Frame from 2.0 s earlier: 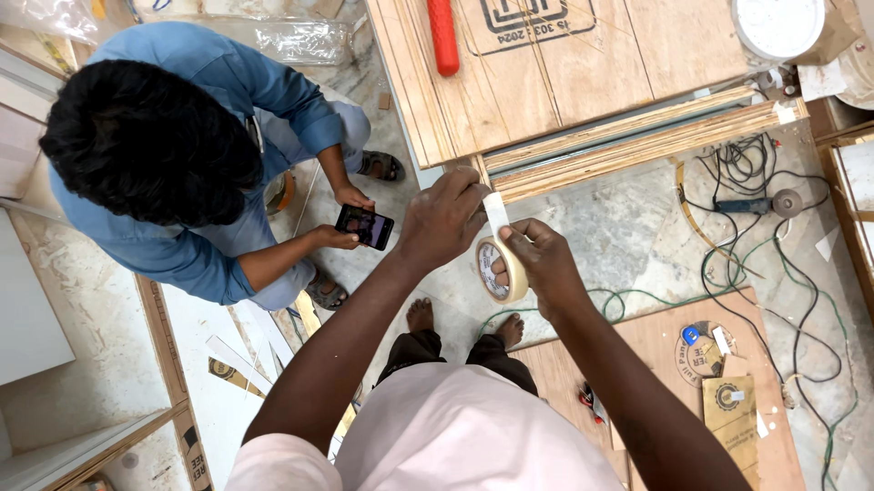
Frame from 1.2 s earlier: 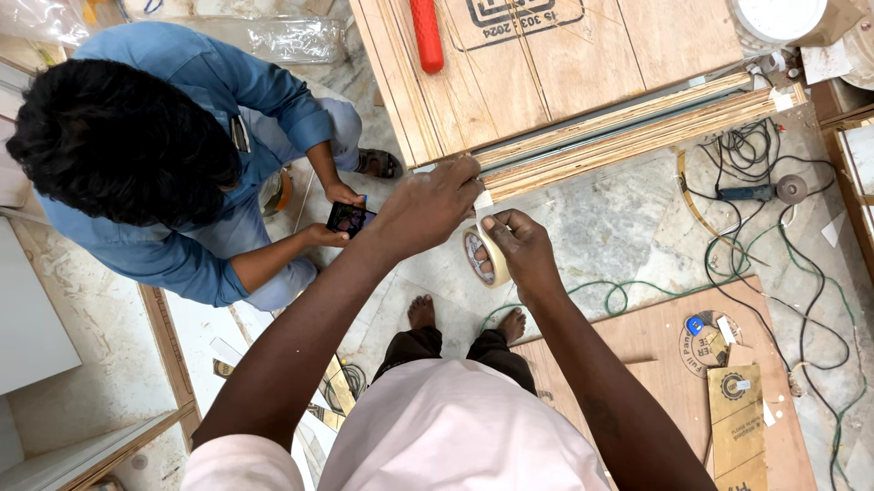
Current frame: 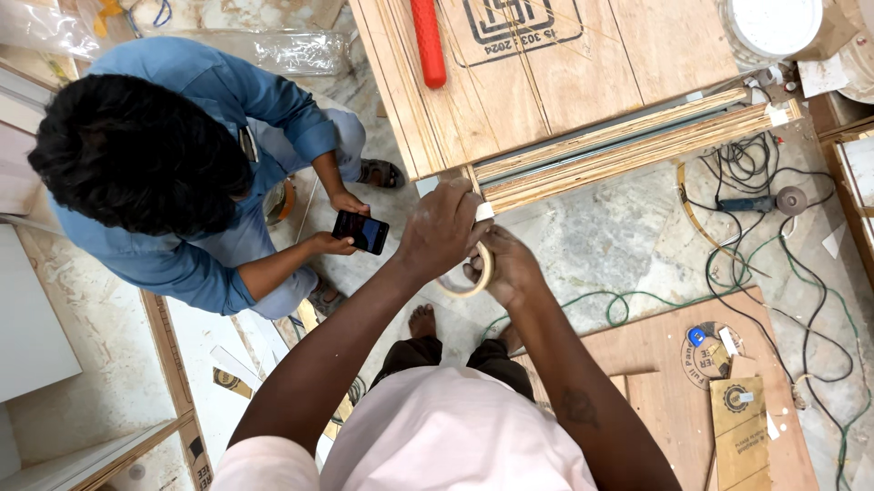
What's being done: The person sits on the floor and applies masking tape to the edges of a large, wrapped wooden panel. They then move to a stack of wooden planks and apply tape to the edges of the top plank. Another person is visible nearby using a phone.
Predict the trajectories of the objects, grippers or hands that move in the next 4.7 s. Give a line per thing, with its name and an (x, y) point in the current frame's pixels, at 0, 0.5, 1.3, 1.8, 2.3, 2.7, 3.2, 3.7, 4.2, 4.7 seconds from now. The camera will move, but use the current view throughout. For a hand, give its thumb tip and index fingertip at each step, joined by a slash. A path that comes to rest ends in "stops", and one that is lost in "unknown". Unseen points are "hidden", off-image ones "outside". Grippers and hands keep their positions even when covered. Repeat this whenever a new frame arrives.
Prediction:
roll of cream masking tape: (464, 270) (492, 287) (493, 263) (487, 256) (488, 259) (486, 281) (501, 266) (513, 263) (527, 248) (531, 238)
left hand: (488, 225)/(476, 199) (479, 231)/(470, 195) (486, 226)/(484, 223) (478, 213)/(478, 210) (479, 215)/(479, 213) (467, 231)/(467, 227) (485, 208)/(484, 206) (489, 208)/(485, 207) (474, 222)/(468, 219) (471, 225)/(465, 224)
right hand: (480, 231)/(474, 235) (483, 279)/(484, 259) (482, 273)/(515, 223) (476, 270)/(497, 229) (473, 259)/(495, 229) (473, 263)/(481, 250) (486, 243)/(505, 234) (502, 251)/(520, 232) (516, 235)/(530, 225) (516, 222)/(536, 220)

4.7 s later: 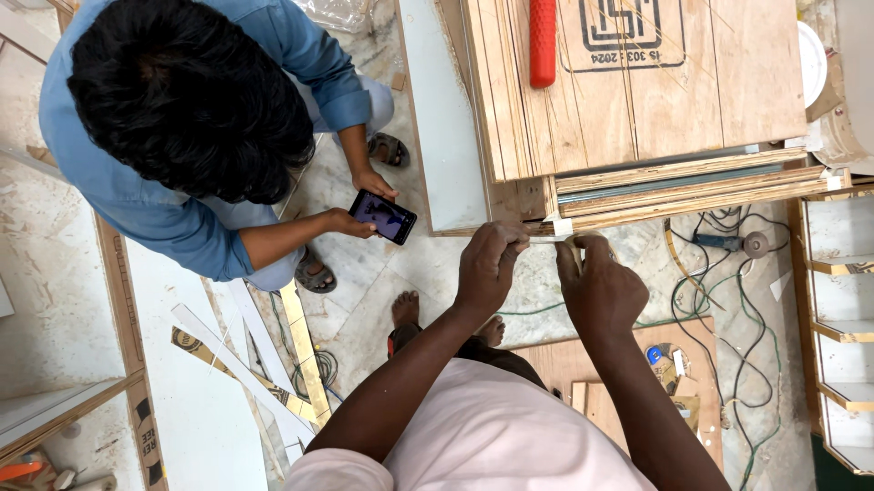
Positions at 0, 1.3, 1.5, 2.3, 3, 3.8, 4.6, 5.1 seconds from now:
roll of cream masking tape: (572, 263) (567, 254) (561, 257) (560, 260) (567, 258) (572, 254) (570, 256) (554, 271)
left hand: (524, 241)/(520, 239) (526, 214)/(524, 212) (514, 222)/(511, 222) (522, 212)/(520, 214) (539, 215)/(519, 188) (536, 225)/(515, 198) (549, 240)/(524, 217) (555, 242)/(523, 219)
right hand: (561, 244)/(581, 247) (552, 237)/(577, 255) (549, 241)/(572, 257) (554, 242)/(573, 255) (558, 239)/(577, 251) (559, 236)/(579, 248) (563, 241)/(571, 240) (588, 243)/(582, 244)

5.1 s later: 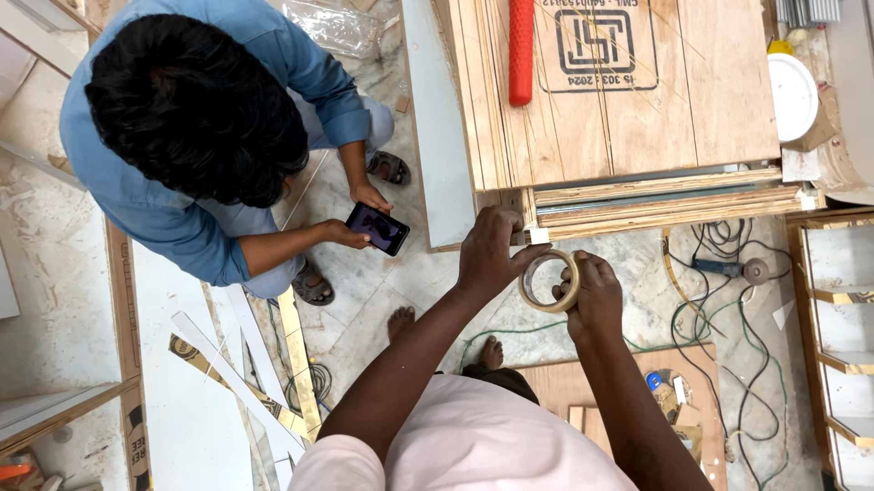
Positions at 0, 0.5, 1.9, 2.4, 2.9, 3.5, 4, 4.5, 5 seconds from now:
roll of cream masking tape: (549, 281) (555, 288) (562, 284) (582, 314) (569, 285) (541, 273) (536, 271) (527, 265) (520, 263)
left hand: (548, 250)/(517, 226) (545, 244)/(508, 214) (486, 202)/(476, 207) (582, 310)/(566, 282) (572, 241)/(561, 237) (554, 202)/(546, 199) (553, 198)/(543, 194) (561, 213)/(551, 202) (560, 200)/(548, 191)
right hand: (581, 253)/(576, 256) (581, 268)/(578, 264) (576, 271)/(581, 261) (569, 313)/(572, 282) (576, 275)/(596, 242) (551, 246)/(551, 236) (545, 243)/(542, 234) (538, 232)/(531, 234) (534, 224)/(529, 231)

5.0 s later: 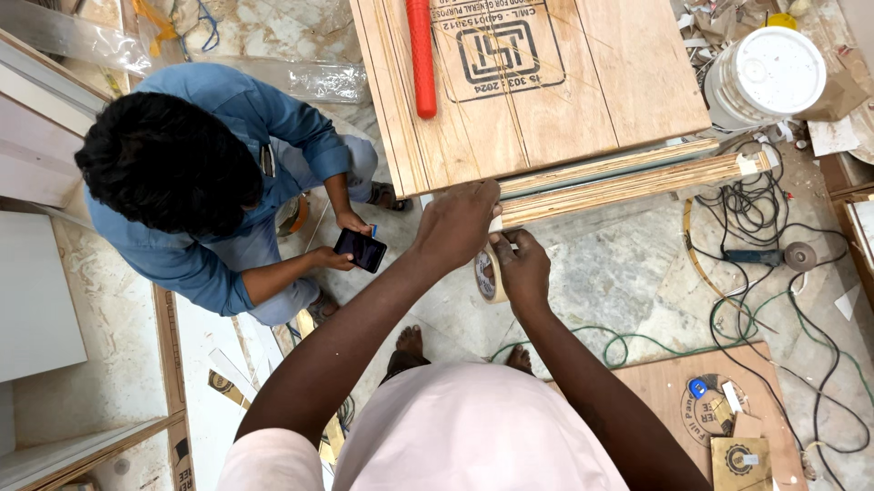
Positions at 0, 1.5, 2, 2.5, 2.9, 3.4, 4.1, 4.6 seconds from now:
left hand: (499, 209)/(486, 202) (490, 209)/(478, 183) (493, 228)/(487, 214) (492, 231)/(482, 210) (485, 241)/(484, 212) (474, 235)/(484, 211) (487, 239)/(482, 214) (486, 236)/(481, 208)

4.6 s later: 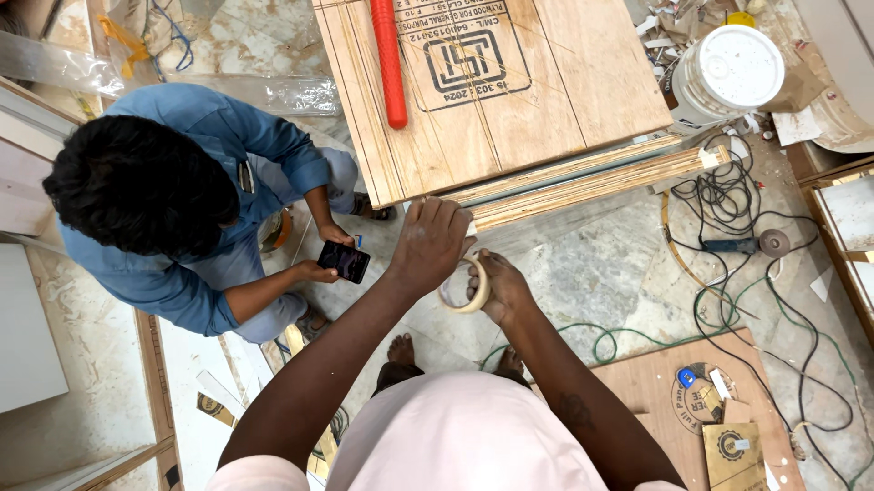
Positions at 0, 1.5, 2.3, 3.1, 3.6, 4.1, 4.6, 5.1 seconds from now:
roll of cream masking tape: (464, 284) (534, 200) (530, 177) (523, 150) (497, 96) (488, 104) (529, 130) (551, 124)
left hand: (472, 243)/(465, 216) (499, 239)/(498, 238) (499, 211)/(499, 206) (498, 209)/(490, 216) (535, 204)/(517, 195) (531, 191)/(523, 172) stops
right hand: (483, 252)/(478, 254) (545, 221)/(513, 204) (533, 187)/(535, 176) (518, 173)/(518, 162) (510, 173)/(490, 154) (500, 167)/(492, 156) (514, 157)/(515, 149) (534, 136)/(519, 147)

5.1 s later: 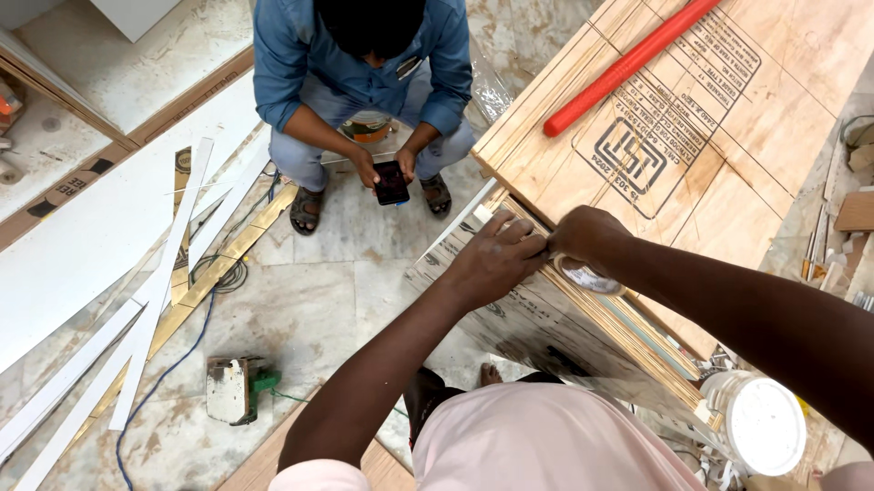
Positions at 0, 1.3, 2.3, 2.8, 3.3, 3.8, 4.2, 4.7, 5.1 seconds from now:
roll of cream masking tape: (590, 270) (599, 270) (601, 262) (598, 270) (623, 289) (589, 266) (596, 251) (570, 234) (529, 235)
left hand: (534, 268)/(545, 258) (530, 258)/(544, 248) (530, 258)/(540, 246) (530, 253)/(543, 244) (527, 258)/(536, 253) (500, 254)/(530, 244) (481, 227)/(480, 203) (465, 180)/(438, 163) (456, 248)/(421, 231)
right hand: (574, 261)/(557, 256) (566, 257)/(567, 252) (554, 246)/(558, 243) (573, 256)/(566, 251) (614, 242)/(614, 249) (589, 231)/(589, 236) (593, 225)/(592, 223) (573, 228)/(563, 203) (532, 230)/(515, 196)

